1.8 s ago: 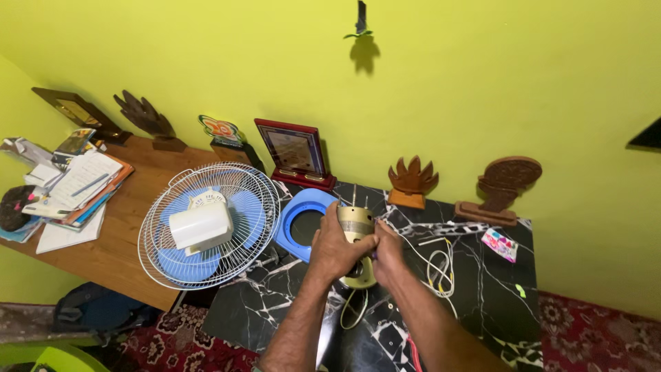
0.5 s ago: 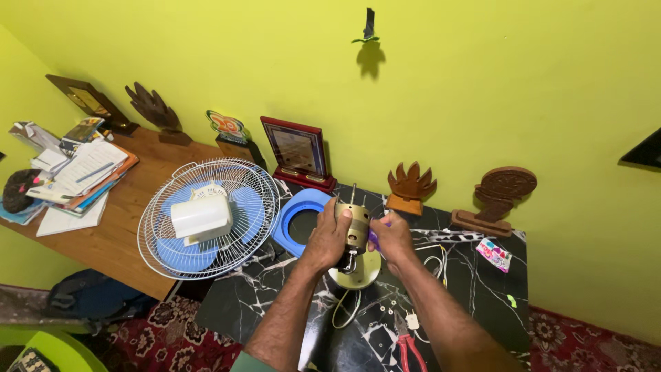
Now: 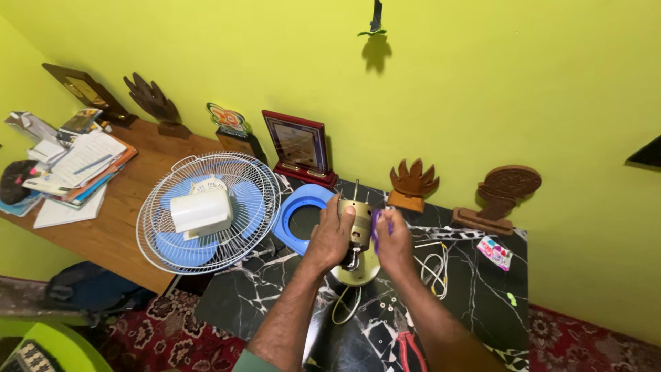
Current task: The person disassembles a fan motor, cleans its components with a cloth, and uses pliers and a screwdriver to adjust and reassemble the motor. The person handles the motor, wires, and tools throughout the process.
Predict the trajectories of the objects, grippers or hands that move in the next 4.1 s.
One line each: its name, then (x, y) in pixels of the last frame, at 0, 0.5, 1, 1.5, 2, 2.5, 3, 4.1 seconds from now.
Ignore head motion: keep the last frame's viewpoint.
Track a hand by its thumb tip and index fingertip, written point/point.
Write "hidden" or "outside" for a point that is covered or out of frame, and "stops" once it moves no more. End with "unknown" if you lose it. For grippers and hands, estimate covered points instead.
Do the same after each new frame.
brass-colored fan motor on its stand: (355, 222) (356, 222) (353, 229) (349, 222) (336, 224) (341, 222) (342, 221) (349, 226)
purple patterned cloth: (376, 229) (371, 256) (370, 275) (356, 280) (349, 283) (335, 290) (349, 279) (354, 279)
left hand: (349, 208)/(336, 193) (351, 210)/(339, 198) (315, 211)/(315, 198) (322, 250)/(339, 245) (312, 251)/(330, 251) (317, 246)/(332, 249) (315, 239)/(332, 246) (354, 182)/(370, 190)
right hand: (381, 217)/(375, 220) (363, 254)/(368, 251) (369, 264)/(369, 261) (356, 263)/(355, 264) (350, 271)/(349, 269) (348, 279)/(351, 271) (371, 253)/(362, 256) (366, 247)/(357, 252)

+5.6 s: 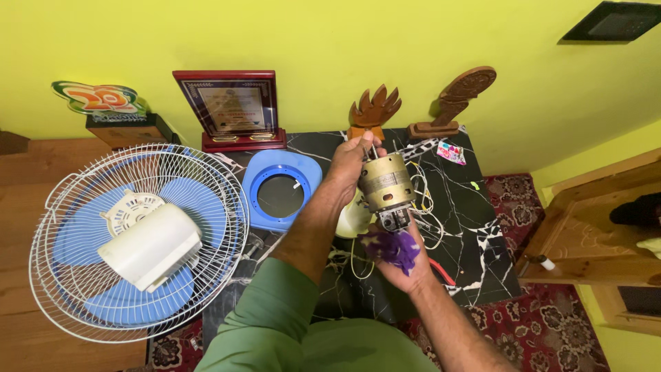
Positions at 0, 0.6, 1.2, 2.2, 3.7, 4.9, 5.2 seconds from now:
purple patterned cloth: (393, 249) (392, 250) (396, 251) (447, 205) (405, 208) (411, 242) (412, 250)
left hand: (368, 133)/(378, 146) (370, 134)/(380, 146) (370, 135)/(379, 146) (367, 133)/(376, 144) (362, 131)/(370, 144) (404, 243)/(394, 233) (408, 246)/(404, 233)
right hand: (406, 211)/(381, 219) (417, 216)/(381, 224) (409, 210)/(384, 219) (470, 182)/(455, 186) (402, 199)/(399, 203) (427, 266)/(407, 238) (422, 255)/(409, 232)

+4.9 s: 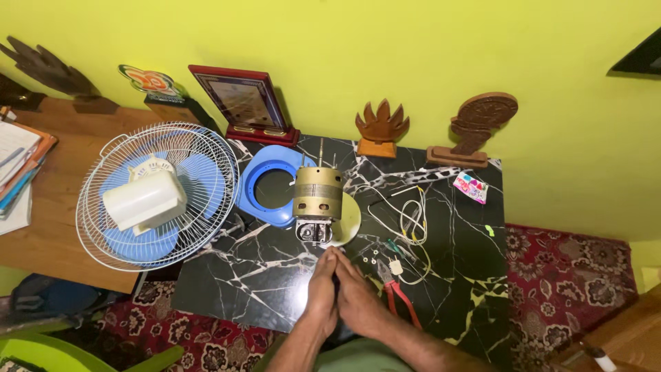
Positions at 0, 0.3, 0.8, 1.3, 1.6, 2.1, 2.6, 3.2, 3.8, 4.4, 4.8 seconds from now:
purple patterned cloth: (337, 257) (339, 265) (325, 312) (326, 311) (331, 309) (327, 304) (290, 269) (253, 258) (263, 243) (272, 256) (269, 257)
small round dark gear: hidden hidden hidden (379, 183) (379, 182) (389, 178) (361, 224) (325, 236) (306, 223) (291, 230) (297, 228)
left hand: (330, 255)/(335, 245) (336, 260)/(343, 248) (312, 305)/(323, 290) (315, 305)/(322, 292) (321, 302)/(328, 288) (315, 296)/(324, 284) (306, 253)/(303, 245) (278, 260)/(279, 230) (272, 231)/(281, 223) (285, 223)/(297, 235) (284, 225)/(296, 235)
right hand: (344, 285)/(333, 251) (344, 273)/(339, 246) (389, 184)/(385, 181) (384, 190)/(376, 179) (379, 186)/(375, 181) (387, 183)/(389, 174) (368, 229)/(361, 219) (326, 244)/(319, 238) (307, 237)/(308, 220) (292, 235)/(289, 218) (303, 242)/(293, 231)

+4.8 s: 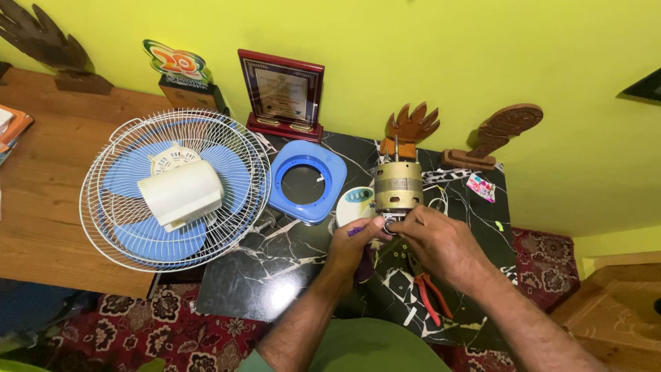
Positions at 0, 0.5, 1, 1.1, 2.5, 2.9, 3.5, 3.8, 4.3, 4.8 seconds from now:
purple patterned cloth: (362, 253) (363, 252) (369, 245) (370, 244) (400, 259) (397, 258) (401, 255) (391, 255) (390, 254) (381, 268)
left hand: (380, 222)/(385, 232) (382, 224)/(387, 230) (386, 223)/(384, 226) (388, 222)/(385, 230) (408, 241)/(401, 224) (405, 242)/(402, 229) (406, 233)/(399, 221) (391, 223)/(371, 221) (387, 223)/(385, 228) (366, 239)/(366, 240)
right hand: (402, 238)/(393, 228) (399, 239)/(392, 226) (409, 229)/(406, 219) (407, 230)/(402, 220) (434, 245)/(424, 237) (436, 247)/(424, 240) (484, 216)/(475, 210) (487, 223)/(479, 217) (464, 245)/(455, 241) (464, 242)/(454, 240)

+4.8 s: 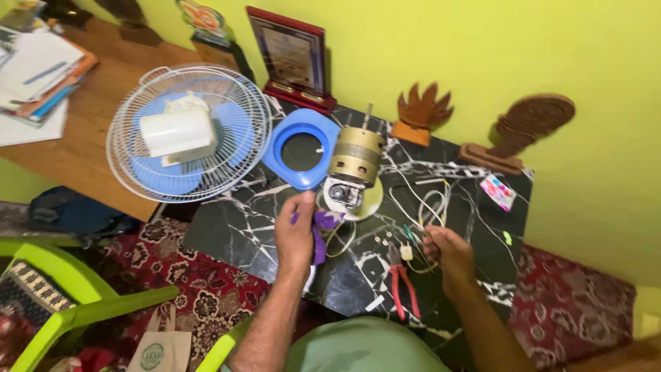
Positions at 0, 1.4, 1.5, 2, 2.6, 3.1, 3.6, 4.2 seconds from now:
purple patterned cloth: (321, 230) (356, 228) (349, 228) (297, 242) (351, 207) (339, 220) (334, 217) (334, 204)
metal gearbox cover with black stem: hidden hidden hidden (275, 152) (367, 139) (345, 150) (331, 156) (325, 157)
left hand: (309, 197)/(315, 201) (261, 189)/(262, 163) (258, 193)/(259, 170) (270, 167)/(260, 130) (363, 162)/(364, 112) (332, 149)/(369, 141) (328, 166)/(351, 151) (331, 167)/(337, 141)
right hand: (435, 234)/(427, 231) (362, 216)/(358, 215) (353, 217)/(347, 216) (304, 221)/(294, 217) (368, 187)/(363, 173) (362, 205)/(360, 182) (361, 191)/(343, 178) (347, 178)/(341, 177)

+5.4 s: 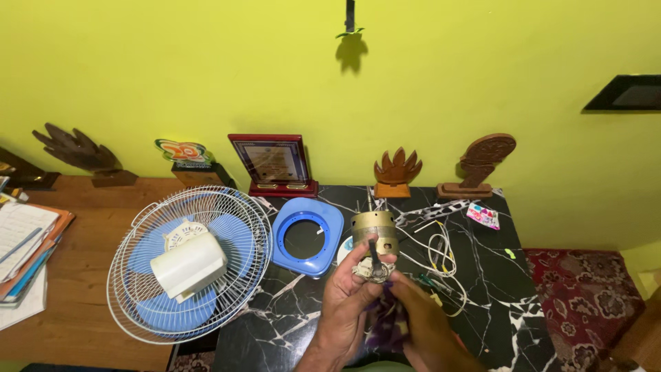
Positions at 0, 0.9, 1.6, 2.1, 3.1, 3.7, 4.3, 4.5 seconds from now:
purple patterned cloth: (386, 316) outside outside (444, 369) (453, 364) (441, 338) (438, 285) hidden
metal gearbox cover with black stem: (373, 269) (359, 331) (417, 348) (414, 343) (406, 335) (402, 329) (405, 326) (408, 320)
left hand: (380, 285)/(374, 238) (364, 349)/(361, 308) (426, 360)/(411, 332) (423, 354)/(406, 326) (411, 346)/(399, 322) (408, 340)/(396, 317) (413, 333)/(400, 314) (415, 330)/(403, 311)
right hand: (396, 280)/(380, 272) (369, 329)/(350, 313) (429, 350)/(428, 358) (432, 342)/(432, 353) (429, 324)/(424, 324) (425, 314)/(423, 315) (431, 286)/(431, 289) (428, 286)/(429, 287)

